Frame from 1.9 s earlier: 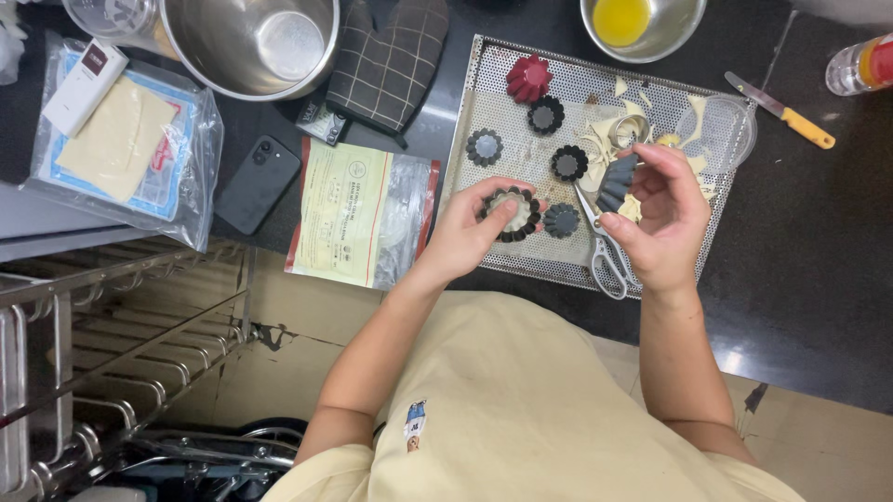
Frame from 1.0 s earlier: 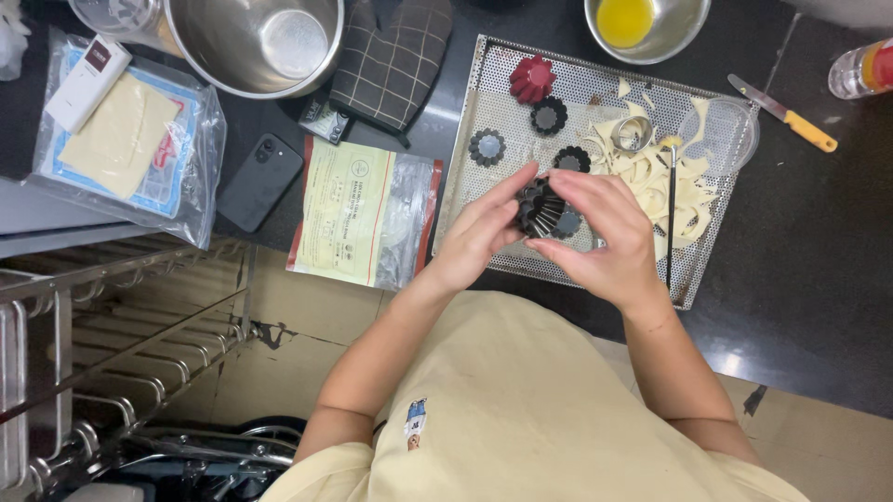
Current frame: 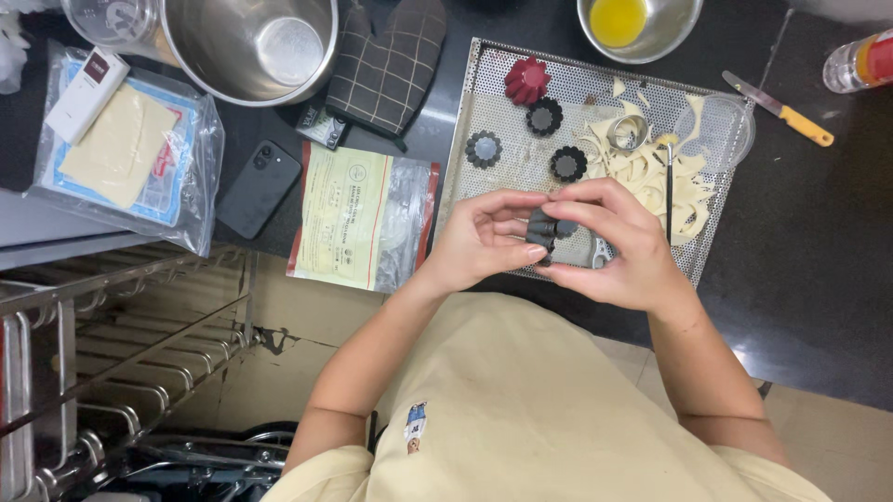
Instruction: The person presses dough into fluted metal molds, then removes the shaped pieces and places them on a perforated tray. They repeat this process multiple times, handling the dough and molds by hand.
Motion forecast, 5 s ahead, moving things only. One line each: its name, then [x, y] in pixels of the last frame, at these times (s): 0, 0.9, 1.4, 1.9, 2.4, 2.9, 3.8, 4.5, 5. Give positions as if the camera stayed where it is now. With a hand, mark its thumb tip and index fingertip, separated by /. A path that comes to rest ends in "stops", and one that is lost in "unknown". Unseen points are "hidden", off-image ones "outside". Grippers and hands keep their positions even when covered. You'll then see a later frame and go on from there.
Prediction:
dark fluted metal mold: [537, 233] [508, 316] [567, 190] [555, 221] [546, 207] [542, 219] [528, 216] [562, 213] [558, 245]
dark fluted metal mold: [548, 233] [528, 309] [572, 194] [563, 227] [626, 208] [594, 226] [626, 210] [581, 219] [566, 245]
round dough piece: hidden hidden hidden hidden [607, 208] [576, 226] [635, 198] [569, 218] hidden
left hand: [534, 252]/[543, 200] [480, 316]/[504, 313] [567, 235]/[560, 166] [549, 248]/[558, 193] [514, 218]/[550, 179] [549, 266]/[549, 192] [523, 242]/[528, 184] [557, 254]/[552, 185] [552, 282]/[560, 219]
right hand: [546, 268]/[550, 209] [525, 315]/[522, 309] [560, 231]/[573, 203] [558, 260]/[561, 209] [621, 252]/[642, 183] [588, 272]/[612, 197] [669, 235]/[622, 173] [568, 255]/[585, 193] [560, 276]/[574, 217]

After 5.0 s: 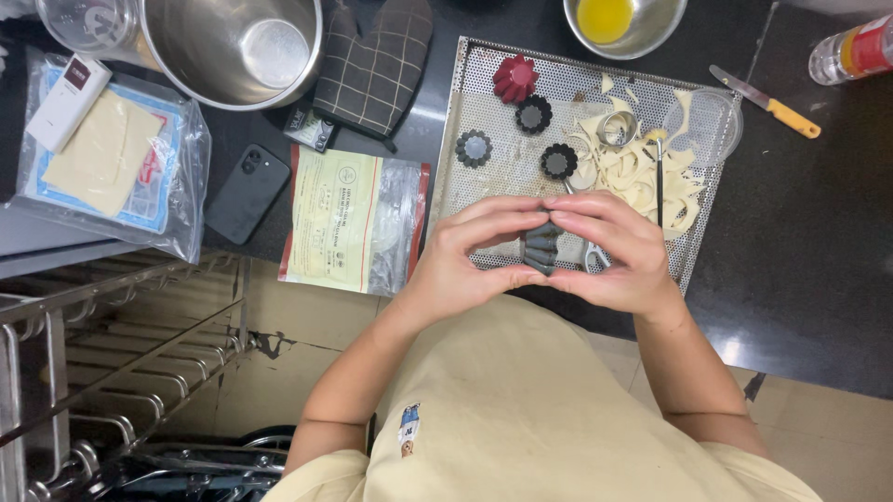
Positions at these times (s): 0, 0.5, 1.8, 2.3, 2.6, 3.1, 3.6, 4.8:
dark fluted metal mold: [537, 244] [467, 233] [435, 237] [415, 231] stops
dark fluted metal mold: [550, 244] [473, 230] hidden hidden hidden hidden hidden hidden
dark fluted metal mold: [473, 148] [473, 148] [434, 190] [490, 247] [475, 307] [454, 294] [449, 294] [248, 457]
dark fluted metal mold: hidden hidden hidden [504, 229] [507, 283] [524, 275] [559, 250] [476, 261]
left hand: [536, 282]/[543, 216] [489, 243]/[488, 211] [449, 245]/[446, 220] [464, 225]/[503, 217] [470, 276]/[503, 235] [457, 257]/[496, 230] [447, 238]/[494, 213] [478, 295]/[476, 225]
right hand: [544, 277]/[556, 215] [477, 265]/[475, 228] [447, 216]/[439, 164] [510, 277]/[513, 198] [500, 321]/[506, 243] [522, 314]/[535, 231] [565, 292]/[580, 198] [476, 284]/[493, 245]

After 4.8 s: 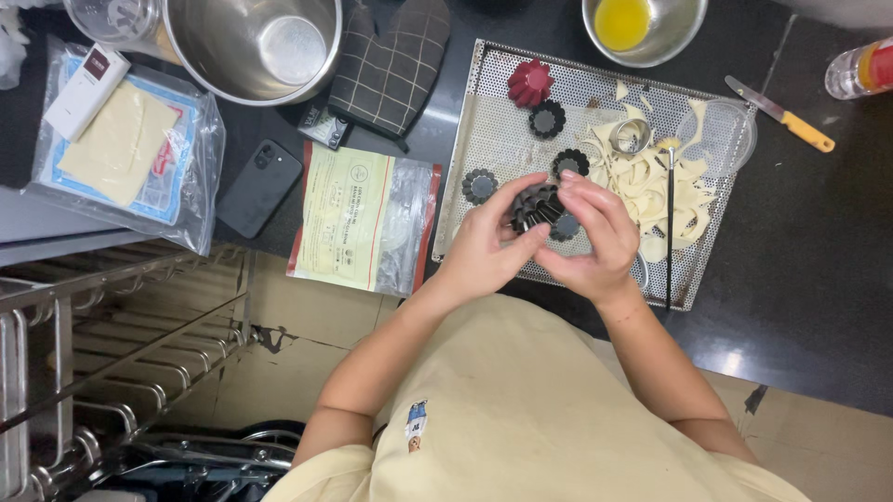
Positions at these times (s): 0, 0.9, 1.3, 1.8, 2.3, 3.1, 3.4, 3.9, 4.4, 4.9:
dark fluted metal mold: [480, 185] [480, 185] [489, 184] [493, 114] stops
dark fluted metal mold: [533, 209] [513, 248] [599, 207] [483, 150] stops
dark fluted metal mold: [541, 208] [517, 250] [594, 212] hidden hidden hidden hidden hidden hidden hidden
black-handled pastry brush: [670, 223] [670, 223] [670, 223] [670, 223] [666, 183] [738, 51] [723, 38] [613, 204] [582, 216] [584, 257]
round dough piece: [470, 238] [470, 238] [470, 238] [470, 238] [481, 224] [498, 205] [486, 213] [490, 205] [497, 202] [499, 200]
left hand: [542, 234]/[543, 179] [512, 263]/[512, 231] [474, 196]/[494, 174] [466, 169]/[466, 164] [453, 242]/[454, 230] [486, 206]/[483, 205] [471, 218]/[468, 218] [477, 207]/[471, 206] [481, 204]/[476, 204] [481, 201]/[477, 201]
right hand: [537, 229]/[559, 193] [518, 256]/[523, 239] [617, 208]/[588, 185] [520, 201]/[537, 180] [666, 212]/[679, 211] [681, 33]/[681, 31] [678, 21]/[676, 26] [560, 202]/[554, 199] [543, 211]/[544, 205] [549, 241]/[545, 233]

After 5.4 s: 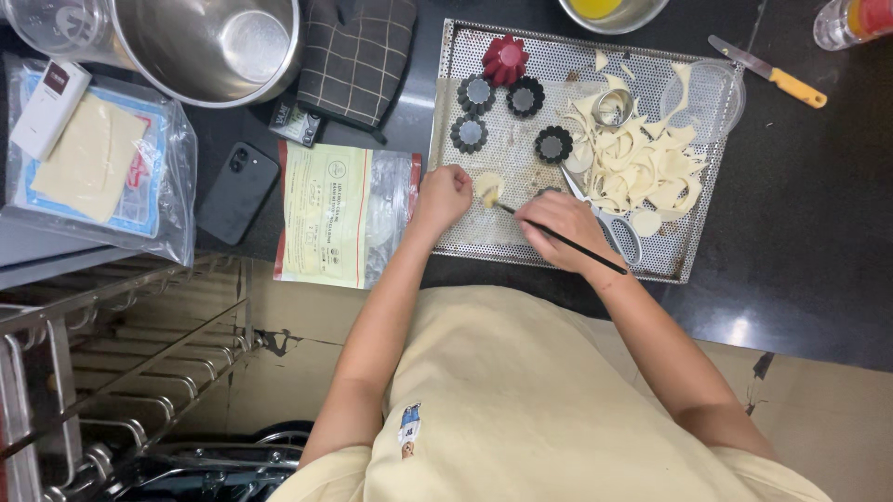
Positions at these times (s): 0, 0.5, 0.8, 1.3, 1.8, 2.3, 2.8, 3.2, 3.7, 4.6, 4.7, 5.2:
dark fluted metal mold: [525, 96] [525, 96] [525, 96] [525, 96] [525, 96] [525, 96] [525, 96] [525, 96] [507, 164] [469, 162] [468, 160] [476, 167]
black-handled pastry brush: [558, 236] [552, 228] [629, 221] [621, 210] [540, 233] [549, 227] [651, 193] [628, 175] stops
round dough piece: [487, 187] [486, 184] [489, 184] [480, 188] [476, 187] [477, 187] [477, 190] [480, 196] [478, 206] [471, 173] [469, 170] [476, 173]
left hand: [467, 182]/[465, 181] [467, 184]/[465, 180] [482, 188]/[476, 177] [465, 192]/[471, 181] [464, 187]/[462, 181] [460, 184]/[459, 181] [471, 190]/[465, 181] [474, 197]/[473, 182] [475, 207]/[474, 200] [469, 178]/[464, 174] [464, 172]/[458, 165] [476, 171]/[475, 150]
right hand: [528, 227]/[524, 219] [527, 218]/[523, 210] [582, 198]/[579, 191] [572, 196]/[569, 185] [518, 218]/[515, 210] [523, 210]/[519, 202] [654, 199]/[645, 172] [528, 140]/[540, 109] [508, 169]/[510, 143] [468, 195]/[479, 147] [464, 189]/[476, 148] [477, 198]/[481, 151]

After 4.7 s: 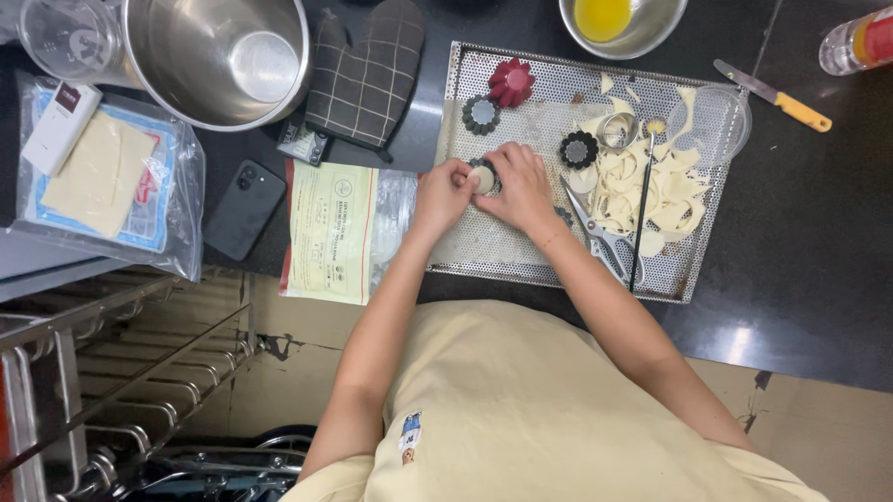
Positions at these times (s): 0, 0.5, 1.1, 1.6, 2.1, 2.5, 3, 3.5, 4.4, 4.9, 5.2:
dark fluted metal mold: [484, 176] [493, 185] [516, 192] [521, 199] [522, 200] [522, 200] [520, 203] [523, 202] [524, 201] [504, 180] [499, 181]
round dough piece: [480, 180] [489, 184] [522, 195] [524, 206] [526, 204] [527, 205] [526, 213] [530, 204] [531, 203] [509, 180] [503, 182]
left hand: [476, 181]/[469, 175] [488, 182]/[487, 160] [511, 202]/[511, 175] [492, 190]/[513, 182] [495, 189]/[516, 182] [495, 191]/[513, 181] [500, 193]/[517, 184] [503, 191]/[520, 180] [499, 193]/[516, 182] [479, 186]/[488, 174] [494, 188]/[489, 175]
right hand: [475, 199]/[487, 159] [489, 208]/[494, 164] [528, 198]/[524, 156] [526, 193]/[527, 161] [531, 193]/[531, 163] [525, 211]/[530, 168] [534, 205]/[535, 192] [532, 197]/[535, 176] [528, 193]/[534, 167] [540, 182]/[538, 174] [529, 184]/[532, 178]

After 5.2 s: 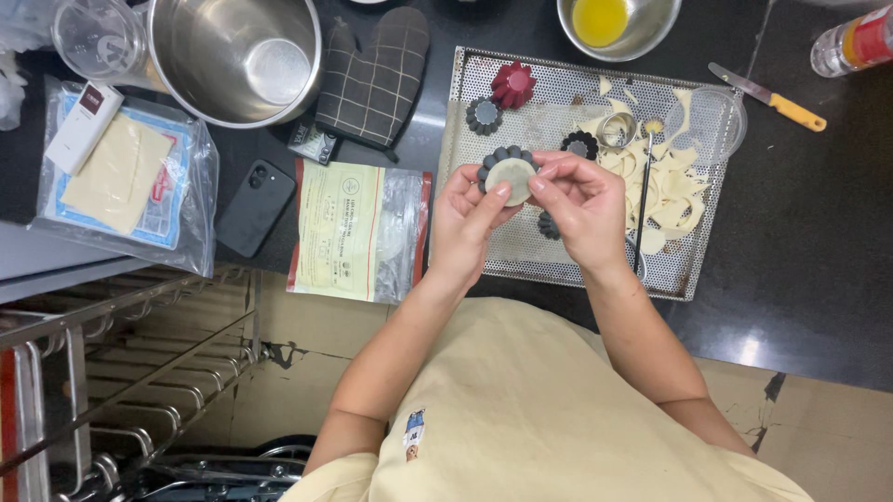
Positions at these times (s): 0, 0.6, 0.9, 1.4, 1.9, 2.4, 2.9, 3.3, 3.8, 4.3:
dark fluted metal mold: [509, 174] [509, 174] [507, 174] [513, 170] [512, 172] [513, 175] [507, 174] [509, 174] [512, 176] [521, 190]
round dough piece: [511, 181] [511, 181] [509, 179] [517, 177] [516, 181] [517, 183] [510, 180] [512, 181] [515, 184] [524, 201]
left hand: [502, 187]/[497, 175] [503, 184]/[500, 174] [506, 187]/[497, 177] [500, 191]/[497, 172] [483, 184]/[496, 174] [489, 190]/[494, 174] [503, 186]/[494, 174] [509, 191]/[495, 175] [509, 192]/[499, 178] [526, 208]/[514, 193]
right hand: [536, 182]/[539, 177] [535, 187]/[539, 177] [529, 201]/[539, 178] [534, 190]/[543, 182] [537, 188]/[538, 186] [538, 188]/[540, 186] [542, 189]/[539, 187] [529, 201]/[537, 197] [536, 203]/[542, 189] [538, 194]/[543, 186]

